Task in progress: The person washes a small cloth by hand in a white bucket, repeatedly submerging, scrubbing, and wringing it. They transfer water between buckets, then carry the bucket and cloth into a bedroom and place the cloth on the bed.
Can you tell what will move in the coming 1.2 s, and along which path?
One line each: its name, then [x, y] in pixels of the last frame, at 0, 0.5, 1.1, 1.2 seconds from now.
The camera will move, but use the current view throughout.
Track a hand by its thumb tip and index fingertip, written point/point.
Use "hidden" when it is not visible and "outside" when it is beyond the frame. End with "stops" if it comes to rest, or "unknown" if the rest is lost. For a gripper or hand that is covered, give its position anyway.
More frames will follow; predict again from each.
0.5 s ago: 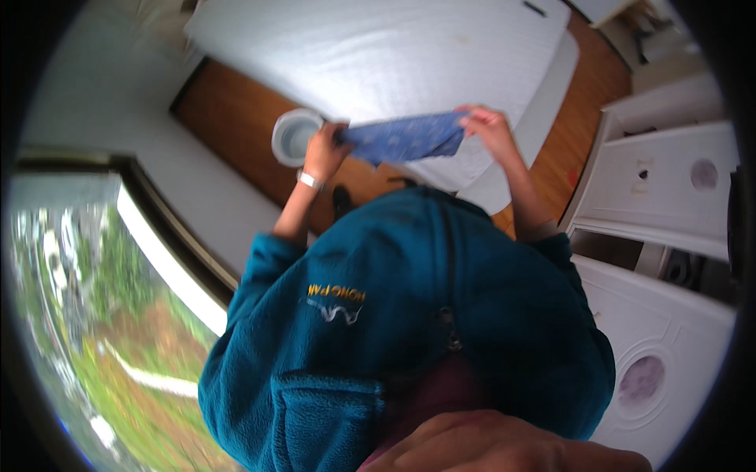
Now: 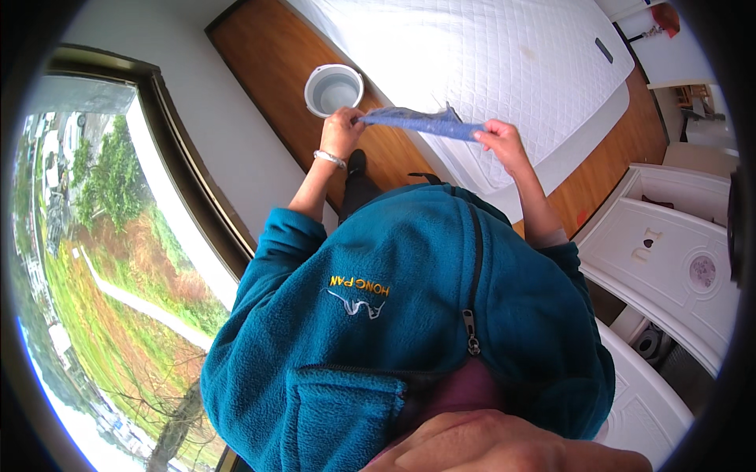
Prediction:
small blue patterned cloth: [423, 123] [400, 155] [469, 208] [473, 208]
left hand: [361, 121]/[360, 116] [365, 133]/[364, 136] [402, 165]/[404, 160] [392, 162]/[392, 160]
right hand: [475, 134]/[481, 139] [448, 160]/[450, 156] [470, 218]/[474, 217] [476, 223]/[480, 222]

